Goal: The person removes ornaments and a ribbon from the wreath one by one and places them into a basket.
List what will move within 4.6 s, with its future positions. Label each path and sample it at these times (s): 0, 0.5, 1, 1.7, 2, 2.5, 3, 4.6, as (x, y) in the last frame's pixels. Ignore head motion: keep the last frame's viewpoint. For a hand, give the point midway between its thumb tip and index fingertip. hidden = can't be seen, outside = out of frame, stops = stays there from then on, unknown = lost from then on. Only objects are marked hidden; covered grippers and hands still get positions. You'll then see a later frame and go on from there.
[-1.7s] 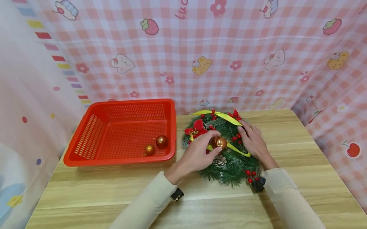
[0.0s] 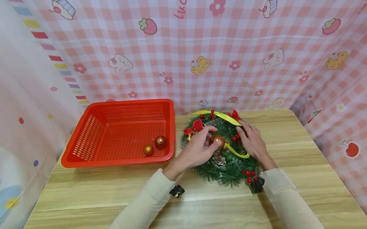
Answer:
large shiny copper bauble: (218, 142) (219, 142) (213, 147) (215, 140) (213, 143) (213, 138) (219, 135) (220, 134)
left hand: (218, 136) (218, 135) (212, 136) (215, 132) (214, 135) (212, 130) (218, 129) (222, 129)

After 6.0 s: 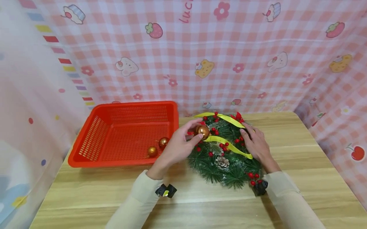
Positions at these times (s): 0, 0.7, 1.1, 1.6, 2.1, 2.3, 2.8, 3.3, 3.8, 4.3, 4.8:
large shiny copper bauble: (202, 132) (166, 132) (157, 134) (151, 135) (151, 138) (151, 139) (158, 155) stops
left hand: (202, 127) (165, 127) (156, 129) (151, 130) (151, 132) (151, 133) (163, 135) (175, 136) (183, 132) (219, 132) (230, 129)

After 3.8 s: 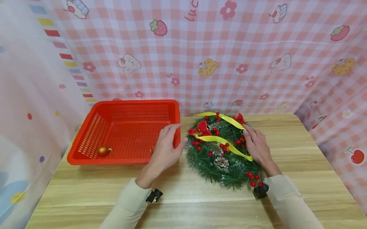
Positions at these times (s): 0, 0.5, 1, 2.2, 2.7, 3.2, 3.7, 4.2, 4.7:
small gold glitter bauble: hidden hidden hidden hidden (231, 145) (229, 143) (227, 139) (222, 133) (208, 130)
left hand: (185, 131) (221, 132) (232, 130) (230, 138) (231, 138) (230, 138) (229, 135) (225, 129) (211, 126)

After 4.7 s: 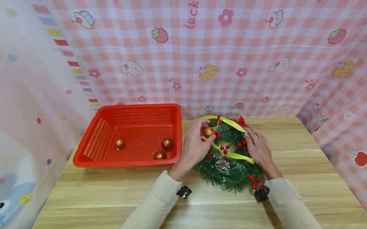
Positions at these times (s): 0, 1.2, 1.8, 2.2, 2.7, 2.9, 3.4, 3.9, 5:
small gold glitter bauble: (209, 132) (170, 134) (154, 137) (148, 140) (147, 141) (147, 141) (147, 141) (166, 125) (166, 125)
left hand: (211, 128) (174, 130) (158, 132) (152, 135) (151, 136) (151, 136) (151, 136) (152, 132) (195, 140)

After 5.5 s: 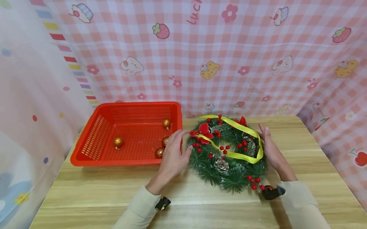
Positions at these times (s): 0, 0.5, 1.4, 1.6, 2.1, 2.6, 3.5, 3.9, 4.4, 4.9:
matte gold bauble: hidden (266, 189) (266, 189) (265, 190) (251, 205) (240, 209) (240, 209) (231, 206) (217, 201) (217, 201)
right hand: (259, 124) (262, 130) (244, 133) (245, 134) (247, 140) (249, 137) (230, 133) (237, 132) (244, 133) (233, 137)

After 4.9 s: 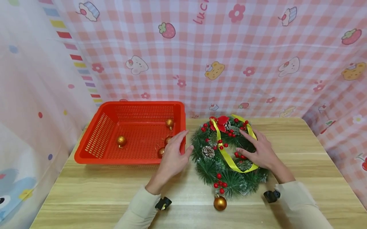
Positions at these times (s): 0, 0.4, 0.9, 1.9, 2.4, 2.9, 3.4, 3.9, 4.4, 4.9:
matte gold bauble: (220, 203) (220, 203) (212, 195) (213, 194) (208, 193) (206, 194) (200, 194) (199, 192) (198, 187) (200, 185)
left hand: (190, 137) (190, 137) (194, 139) (209, 182) (210, 182) (208, 184) (207, 186) (208, 184) (204, 175) (206, 177)

